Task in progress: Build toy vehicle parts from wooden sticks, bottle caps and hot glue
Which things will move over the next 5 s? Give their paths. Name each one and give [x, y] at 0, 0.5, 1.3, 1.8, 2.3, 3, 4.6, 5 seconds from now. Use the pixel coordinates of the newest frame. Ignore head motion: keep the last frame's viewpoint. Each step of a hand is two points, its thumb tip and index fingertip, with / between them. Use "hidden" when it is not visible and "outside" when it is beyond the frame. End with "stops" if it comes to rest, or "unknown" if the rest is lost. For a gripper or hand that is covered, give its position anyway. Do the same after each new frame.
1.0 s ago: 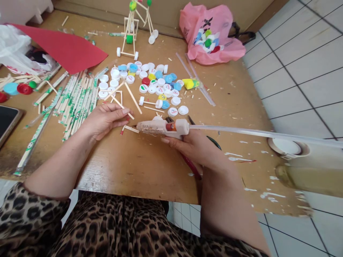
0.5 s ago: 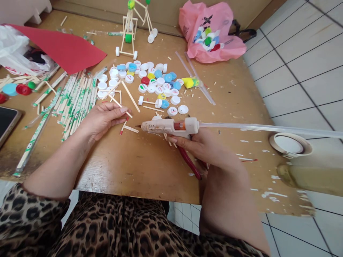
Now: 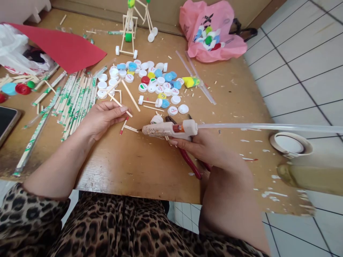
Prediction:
white hot glue gun: [177, 130] [176, 131] [176, 131] [176, 130] [176, 129] [176, 129] [220, 113] [223, 117]
right hand: [166, 138]/[163, 134] [166, 138]/[162, 134] [167, 138]/[163, 135] [166, 138]/[163, 135] [166, 137]/[162, 133] [165, 136]/[163, 134] [214, 101]/[212, 117] [219, 109]/[223, 122]

